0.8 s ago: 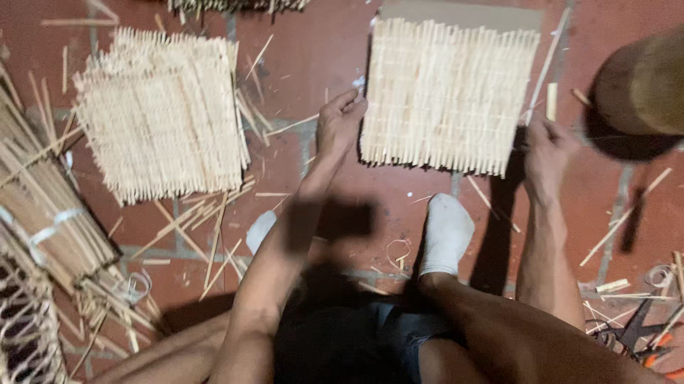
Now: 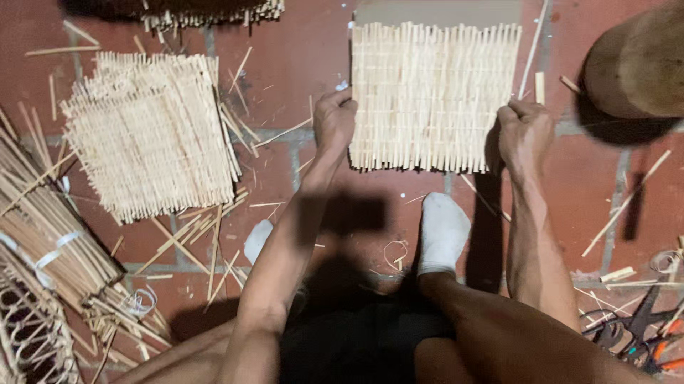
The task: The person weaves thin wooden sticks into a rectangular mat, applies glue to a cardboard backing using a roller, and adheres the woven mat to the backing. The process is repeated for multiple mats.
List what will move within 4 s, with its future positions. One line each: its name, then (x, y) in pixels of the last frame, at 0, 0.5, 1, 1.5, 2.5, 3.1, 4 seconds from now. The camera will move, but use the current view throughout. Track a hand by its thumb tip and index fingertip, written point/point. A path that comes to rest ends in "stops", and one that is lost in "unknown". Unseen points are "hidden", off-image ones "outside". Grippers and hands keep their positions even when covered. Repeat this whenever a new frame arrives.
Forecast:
rectangular woven stick mat: (431, 98) (431, 119) (425, 133) (433, 133) (519, 85) (476, 91) outside
left hand: (353, 102)/(356, 90) (355, 121)/(359, 108) (355, 134)/(355, 123) (356, 138)/(354, 127) (383, 135)/(377, 110) (346, 138)/(348, 104) outside
right hand: (508, 113)/(505, 107) (509, 138)/(503, 134) (501, 146)/(503, 135) (510, 151)/(516, 140) (575, 109)/(597, 90) (549, 118)/(562, 101) outside

